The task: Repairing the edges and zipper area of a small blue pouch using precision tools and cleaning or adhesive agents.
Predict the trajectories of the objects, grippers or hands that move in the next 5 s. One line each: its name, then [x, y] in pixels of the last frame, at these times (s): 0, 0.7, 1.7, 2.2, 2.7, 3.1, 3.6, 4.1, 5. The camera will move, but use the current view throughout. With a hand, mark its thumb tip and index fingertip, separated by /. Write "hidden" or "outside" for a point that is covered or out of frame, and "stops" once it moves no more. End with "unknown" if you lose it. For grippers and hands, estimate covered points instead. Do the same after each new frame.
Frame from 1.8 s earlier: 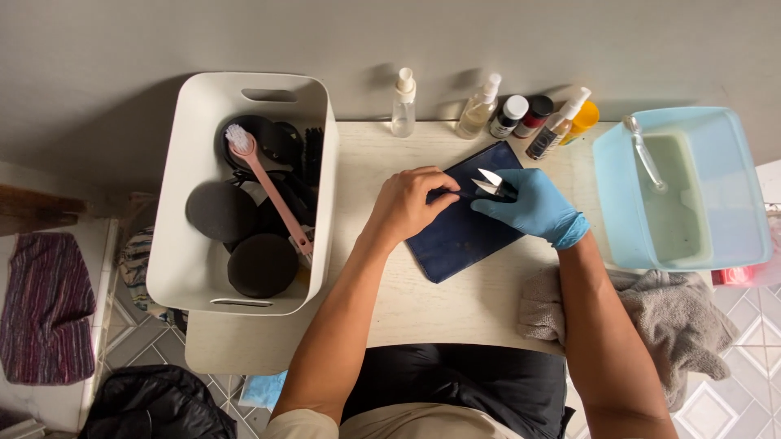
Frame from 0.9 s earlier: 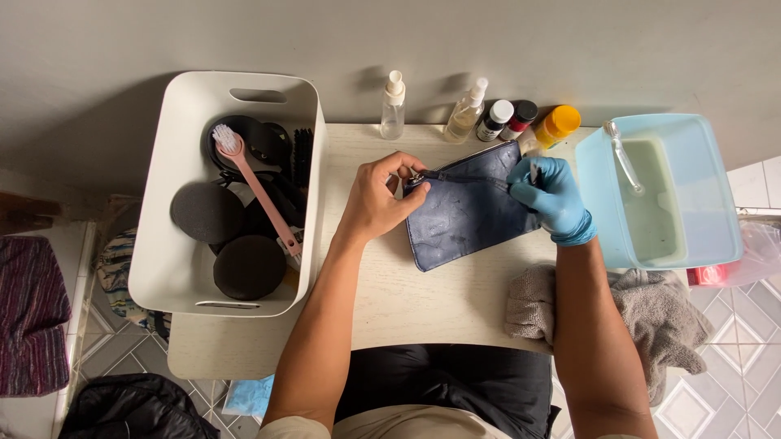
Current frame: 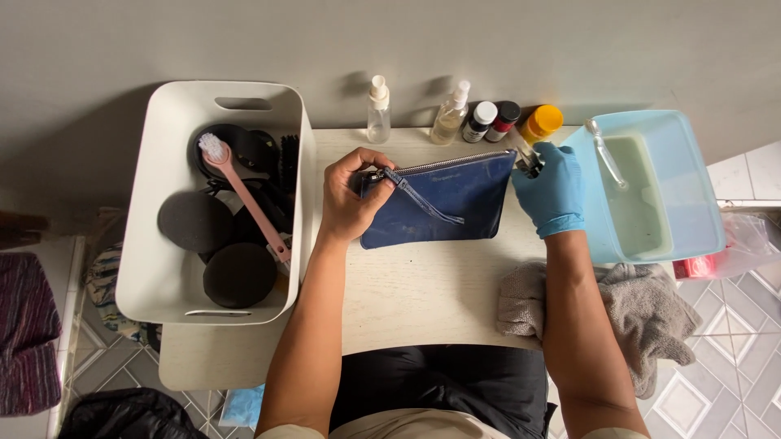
blue leather zipper pouch: [439, 202] [444, 206] [444, 206] [444, 205] [441, 204] [431, 206] [424, 207] stops
black-handled thread snips: [531, 162] [542, 156] [544, 147] [552, 148] [574, 143] [523, 148] [464, 184] [588, 158] [499, 273]
grey towel: [610, 312] [610, 312] [610, 312] [610, 312] [610, 312] [610, 312] [610, 312] [594, 312] [534, 315]
left hand: [392, 179]/[392, 170] [395, 192]/[395, 180] [398, 190]/[396, 180] [398, 189]/[394, 179] [395, 179]/[393, 170] [375, 168]/[371, 154] [462, 193]/[455, 179] [517, 291]/[506, 276] [484, 287]/[482, 269]
right hand: [518, 171]/[536, 147] [516, 166]/[531, 158] [522, 160]/[534, 140] [518, 146]/[539, 129] [553, 131]/[572, 116] [510, 152]/[517, 124] [458, 189]/[457, 158] [579, 162]/[590, 130] [499, 282]/[503, 249]

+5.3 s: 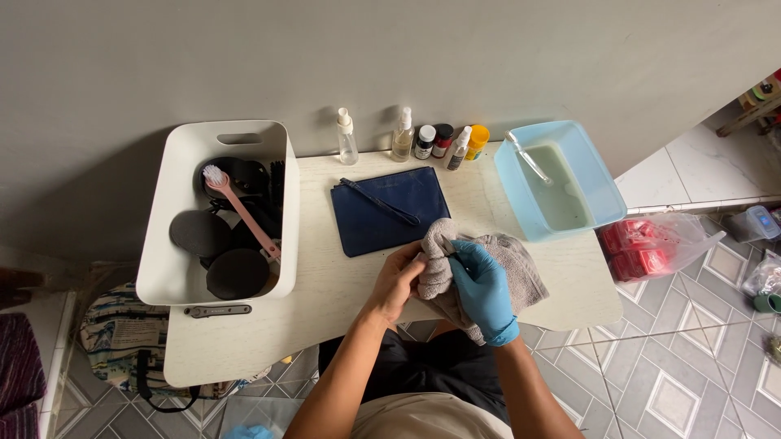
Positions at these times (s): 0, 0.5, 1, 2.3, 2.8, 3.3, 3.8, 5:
black-handled thread snips: [456, 256] [463, 272] [454, 253] [442, 254] [471, 265] [440, 277] [437, 287] [429, 293]
grey towel: [483, 273] [469, 270] [479, 270] [482, 270] [459, 273] stops
left hand: [427, 251]/[439, 240] [413, 235]/[420, 233] [434, 256]/[433, 244] [431, 247]/[432, 248] [369, 257]/[376, 206] [399, 252]/[400, 238] [399, 264]/[389, 279] [413, 287]/[404, 248]
right hand: [449, 259]/[448, 241] [460, 277]/[459, 263] [450, 252]/[446, 241] [438, 261]/[436, 240] [460, 270]/[467, 244] [441, 288]/[437, 267] [437, 294]/[433, 273] [429, 299]/[433, 266]

